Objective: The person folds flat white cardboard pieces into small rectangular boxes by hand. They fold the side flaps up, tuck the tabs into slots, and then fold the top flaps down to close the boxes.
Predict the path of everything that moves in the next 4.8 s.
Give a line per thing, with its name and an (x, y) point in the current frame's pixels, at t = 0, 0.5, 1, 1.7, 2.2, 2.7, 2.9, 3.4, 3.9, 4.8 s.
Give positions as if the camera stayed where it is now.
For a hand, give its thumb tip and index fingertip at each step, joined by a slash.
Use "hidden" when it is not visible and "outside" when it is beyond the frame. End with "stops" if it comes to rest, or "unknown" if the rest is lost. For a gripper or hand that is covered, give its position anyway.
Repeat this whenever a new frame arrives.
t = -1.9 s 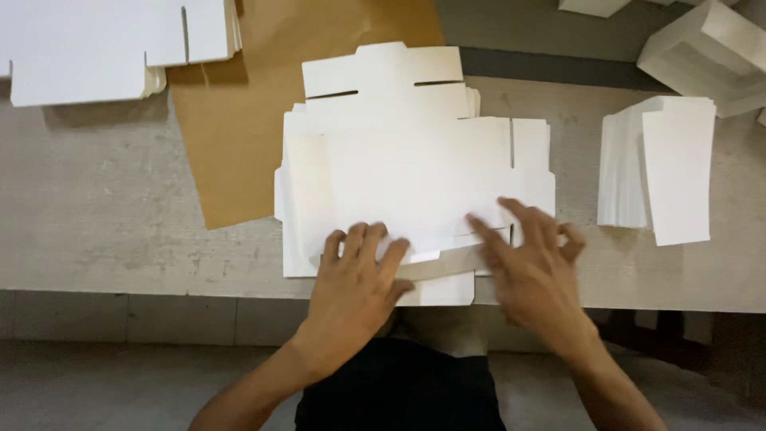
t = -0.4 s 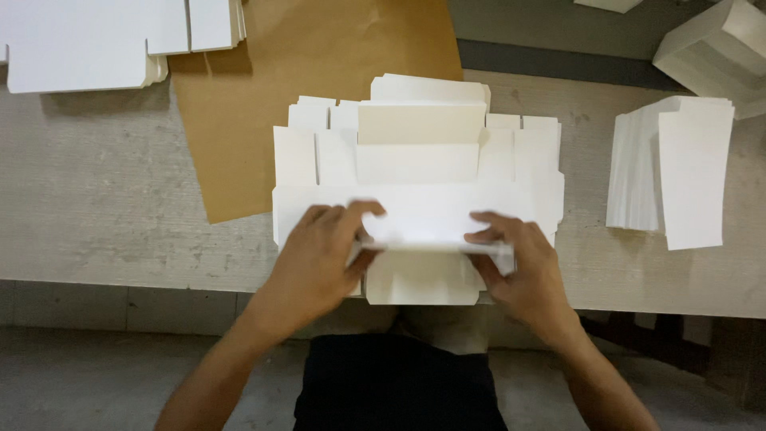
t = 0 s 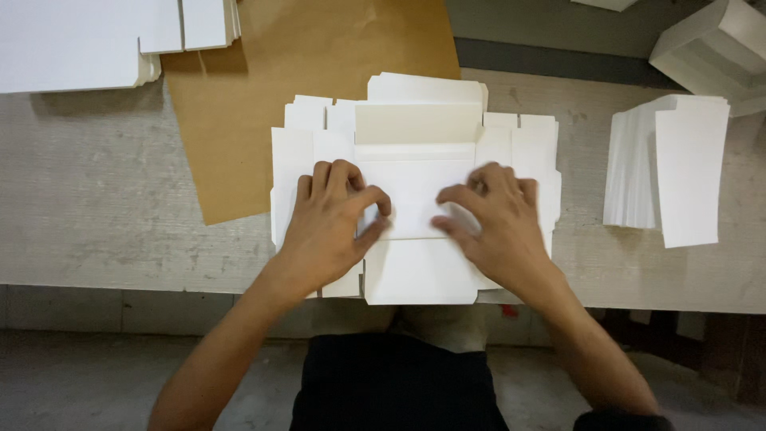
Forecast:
white cardboard box blank: (416, 204) (416, 208) (423, 191) (423, 186) (423, 186) (422, 185) (422, 186) (423, 185) (420, 184) (410, 193)
left hand: (386, 227)/(380, 215) (390, 237)/(379, 183) (372, 263)/(380, 252) (383, 248)/(363, 246) (388, 237)/(392, 197) (396, 240)/(408, 203) (401, 222)/(411, 205) (401, 239)/(407, 222) (411, 246)/(420, 204) (279, 217)/(341, 184)
right hand: (431, 225)/(444, 200) (429, 246)/(460, 193) (486, 258)/(472, 252) (455, 242)/(466, 241) (398, 247)/(414, 174) (459, 251)/(457, 188) (450, 251)/(437, 205) (421, 252)/(421, 221) (501, 251)/(489, 216) (481, 315)/(445, 293)

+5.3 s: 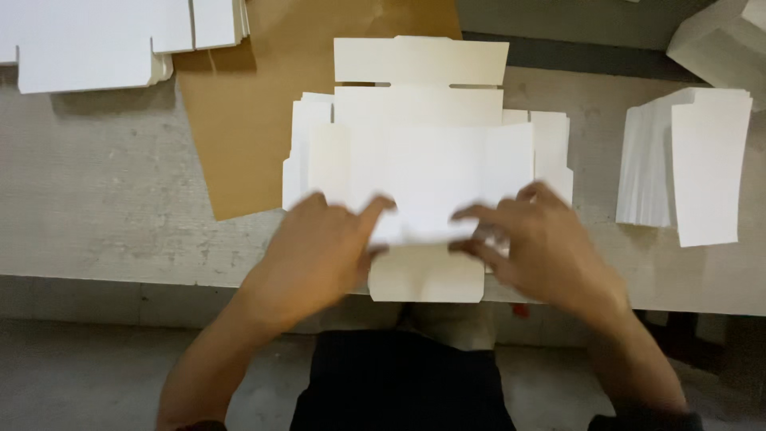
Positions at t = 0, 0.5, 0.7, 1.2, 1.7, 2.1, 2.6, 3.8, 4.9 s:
white cardboard box blank: (419, 180) (413, 175) (413, 173) (410, 163) (412, 162) (407, 159) (409, 159) (406, 153) (422, 209)
left hand: (377, 246)/(382, 205) (399, 223)/(380, 162) (398, 224)/(377, 159) (381, 251)/(392, 243) (392, 243)/(390, 203) (392, 239)/(399, 198) (396, 232)/(395, 227) (385, 234)/(377, 194) (360, 260)/(400, 231)
right hand: (457, 246)/(454, 216) (394, 248)/(416, 147) (410, 246)/(429, 143) (455, 244)/(452, 240) (425, 251)/(435, 186) (430, 255)/(441, 169) (436, 252)/(428, 220) (453, 224)/(444, 225) (506, 225)/(477, 238)

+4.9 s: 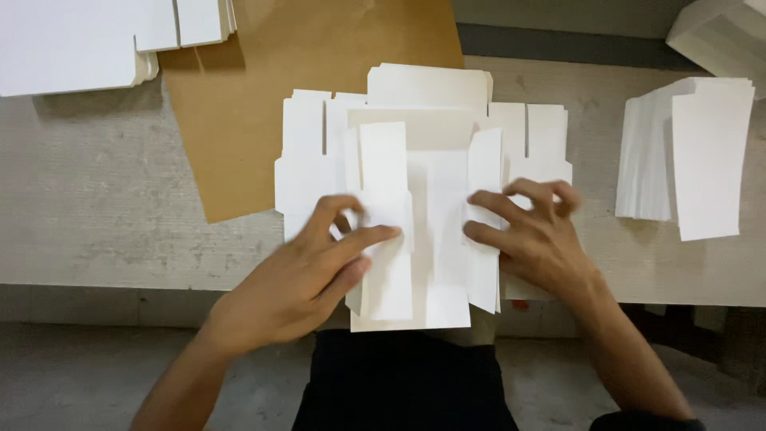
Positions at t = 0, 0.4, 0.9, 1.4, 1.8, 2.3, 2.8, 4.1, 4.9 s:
white cardboard box blank: (419, 210) (411, 210) (408, 211) (404, 211) (405, 206) (410, 202) (408, 201) (409, 197) (410, 194)
left hand: (356, 263)/(397, 233) (336, 232)/(355, 229) (336, 266)/(334, 243) (357, 235)/(346, 235) (367, 249)/(363, 238) (363, 245)/(391, 239) (361, 246)/(392, 236) (348, 287)/(391, 235) (363, 251)/(381, 243)
right hand: (505, 223)/(476, 237) (504, 218)/(462, 223) (486, 261)/(471, 233) (454, 278)/(472, 243) (457, 237)/(463, 222) (463, 233)/(445, 237) (467, 232)/(443, 234) (467, 273)/(439, 234) (456, 231)/(447, 233)

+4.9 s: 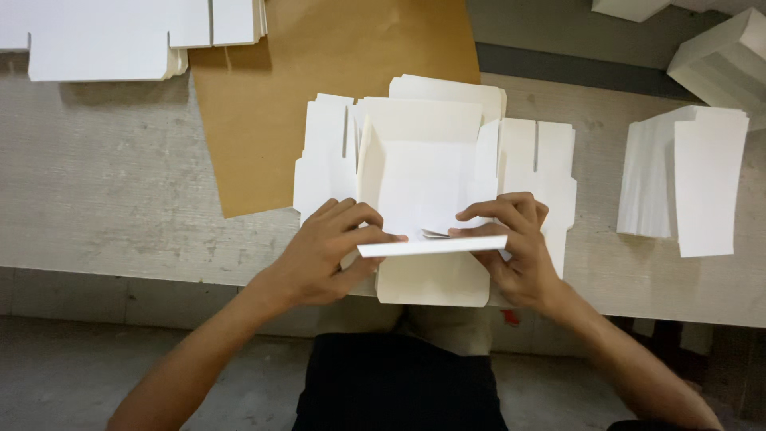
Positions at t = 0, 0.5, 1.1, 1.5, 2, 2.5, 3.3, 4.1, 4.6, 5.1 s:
white cardboard box blank: (426, 201) (422, 195) (422, 190) (418, 185) (411, 189) (413, 191) (435, 199) (419, 213) stops
left hand: (380, 253)/(397, 246) (387, 224)/(386, 205) (413, 249)/(388, 217) (469, 199)/(464, 186) (407, 258)/(401, 200) (381, 243)/(359, 245) (376, 253)/(397, 244) (385, 283)/(400, 274) (424, 304)/(411, 264) (409, 296)/(413, 277)
right hand: (468, 239)/(459, 241) (462, 225)/(478, 210) (466, 235)/(466, 206) (464, 233)/(466, 205) (465, 232)/(470, 214) (458, 233)/(475, 228) (430, 282)/(440, 257) (490, 255)/(485, 243) (439, 280)/(441, 267) (442, 281)/(444, 266)

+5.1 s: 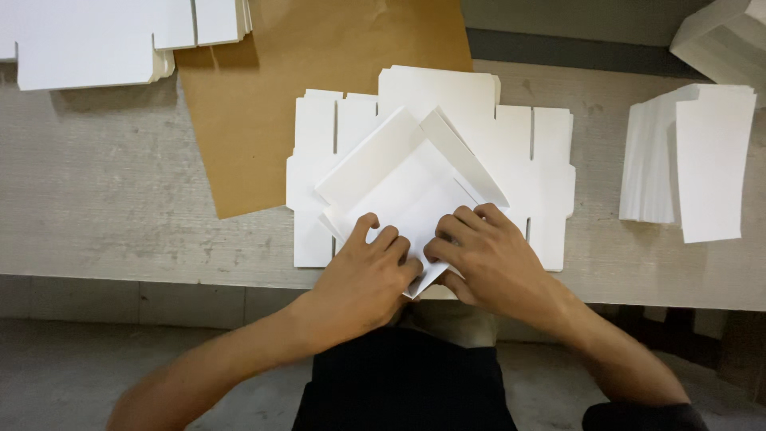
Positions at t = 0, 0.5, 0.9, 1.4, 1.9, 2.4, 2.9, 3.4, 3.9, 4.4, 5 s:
white cardboard box blank: (414, 210) (412, 206) (428, 185) (442, 196) (436, 209) (419, 240) (418, 234) (417, 236) (419, 229) (415, 217) (411, 220)
left hand: (407, 290)/(410, 271) (421, 297)/(398, 279) (347, 212)/(365, 214) (379, 241)/(392, 243) (410, 247)/(381, 243) (367, 256)/(357, 252) (375, 254)/(382, 248) (342, 278)/(390, 250) (371, 269)/(383, 249) (360, 235)/(363, 225) (379, 257)/(356, 249)
right hand: (439, 274)/(441, 258) (439, 268)/(437, 256) (454, 271)/(456, 239) (434, 272)/(438, 258) (436, 229)/(439, 198) (474, 274)/(461, 232) (454, 243)/(445, 228) (474, 312)/(436, 250) (456, 274)/(437, 238) (449, 216)/(479, 176) (440, 251)/(468, 229)

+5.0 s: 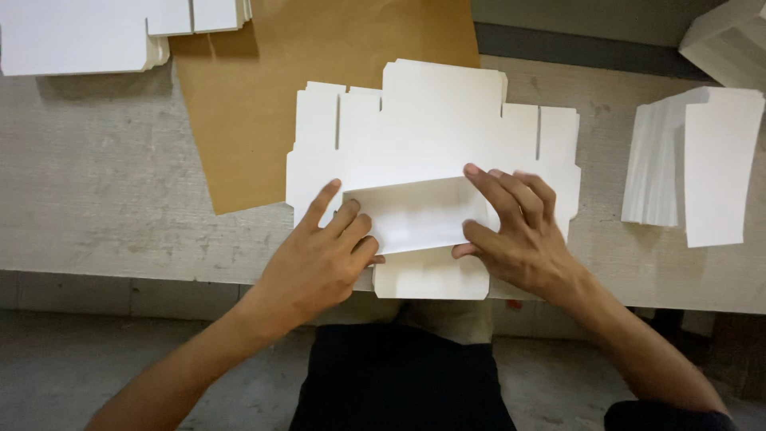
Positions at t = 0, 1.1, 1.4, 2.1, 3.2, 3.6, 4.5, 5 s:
white cardboard box blank: (416, 219) (406, 224) (404, 225) (443, 238) (441, 227) (509, 238) (554, 234) (473, 250)
white rectangular insert card: (720, 168) (720, 168) (720, 168) (720, 168) (720, 168) (720, 168) (589, 265) (481, 266)
left hand: (383, 256)/(359, 247) (397, 259)/(404, 251) (390, 257)/(398, 251) (421, 298)/(410, 274) (340, 225)/(387, 229) (462, 217)/(473, 229) (546, 180)/(552, 164) (432, 201)/(443, 188)
right hand: (445, 252)/(474, 229) (426, 293)/(446, 279) (430, 278)/(443, 270) (434, 280)/(439, 269) (469, 294)/(475, 263) (668, 270)/(696, 230) (608, 342)/(599, 322) (490, 321)/(466, 305)

